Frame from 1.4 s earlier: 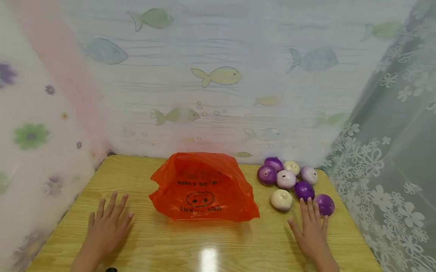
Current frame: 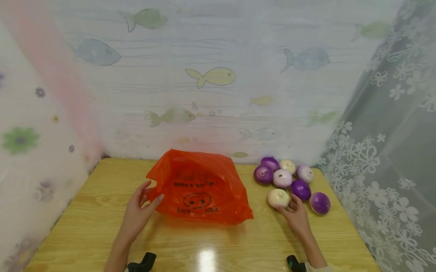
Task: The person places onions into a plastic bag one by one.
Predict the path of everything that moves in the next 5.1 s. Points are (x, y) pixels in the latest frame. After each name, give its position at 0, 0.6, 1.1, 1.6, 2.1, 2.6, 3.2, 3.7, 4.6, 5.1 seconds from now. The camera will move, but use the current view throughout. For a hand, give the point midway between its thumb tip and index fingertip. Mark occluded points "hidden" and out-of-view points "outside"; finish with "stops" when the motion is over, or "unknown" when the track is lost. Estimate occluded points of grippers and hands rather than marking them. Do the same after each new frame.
red plastic bag: (200, 187) (201, 187) (201, 185) (203, 186) (202, 186) (205, 193) (207, 190) (210, 189) (213, 187) (210, 190)
cream white onion: (279, 199) (277, 198) (276, 197) (279, 199) (282, 197) (275, 212) (251, 223) (228, 223) (204, 197) (192, 180)
left hand: (155, 186) (159, 187) (159, 187) (160, 188) (161, 189) (163, 202) stops
right hand: (283, 200) (278, 197) (276, 196) (278, 198) (282, 198) (275, 213) (251, 224) (226, 221) (202, 194) (190, 178)

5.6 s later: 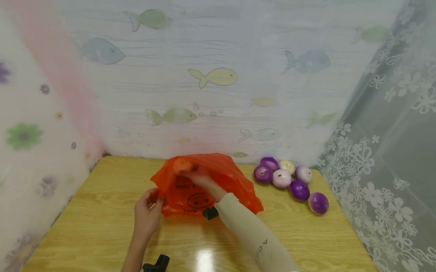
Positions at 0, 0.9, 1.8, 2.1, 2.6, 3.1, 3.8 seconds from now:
right hand: (182, 164) (182, 167) (185, 165) (185, 164) (186, 175) (208, 190) (284, 196)

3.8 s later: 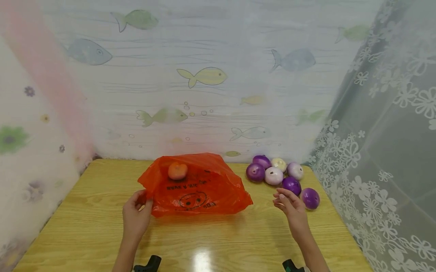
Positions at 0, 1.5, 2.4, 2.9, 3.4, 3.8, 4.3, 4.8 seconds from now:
purple onion: (310, 199) (310, 198) (311, 201) (300, 204) (277, 213) (241, 219) (208, 204) (185, 186)
right hand: (275, 192) (312, 198) (310, 198) (298, 203) (277, 212) (240, 217) (206, 202) (184, 184)

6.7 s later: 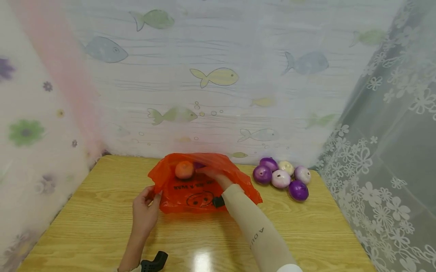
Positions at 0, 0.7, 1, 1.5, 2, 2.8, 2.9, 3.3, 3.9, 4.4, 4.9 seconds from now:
purple onion: (200, 166) (200, 168) (207, 171) stops
right hand: (194, 165) (197, 165) (197, 172) (195, 177) (214, 201) (300, 198) (304, 195) (304, 189) (299, 188) (300, 191) (297, 193)

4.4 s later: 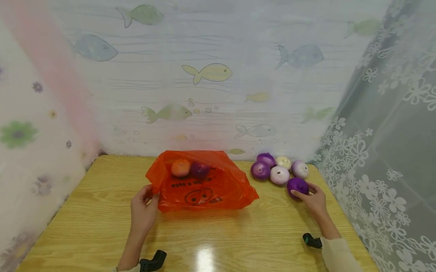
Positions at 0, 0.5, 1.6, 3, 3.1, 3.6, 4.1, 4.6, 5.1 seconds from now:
dark purple onion: (298, 188) (293, 188) (211, 200) (176, 160) (176, 160) (173, 160) (171, 160) (168, 164) (167, 168)
right hand: (297, 186) (294, 188) (211, 197) (169, 160) (169, 160) (164, 161) (163, 161) (164, 161) (172, 167)

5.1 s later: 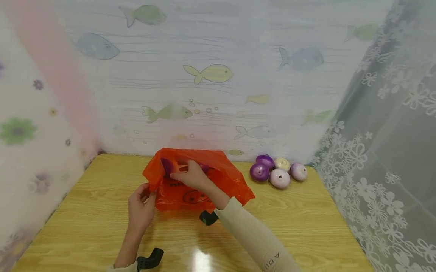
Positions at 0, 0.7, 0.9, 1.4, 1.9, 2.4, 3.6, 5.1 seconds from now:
pale lilac onion: (280, 178) (280, 178) (280, 178) (280, 178) (280, 178) (280, 177) (278, 177) (254, 178)
right hand: (172, 167) (199, 170) (226, 163) (266, 168) (281, 175) (284, 174) (279, 176) (256, 177)

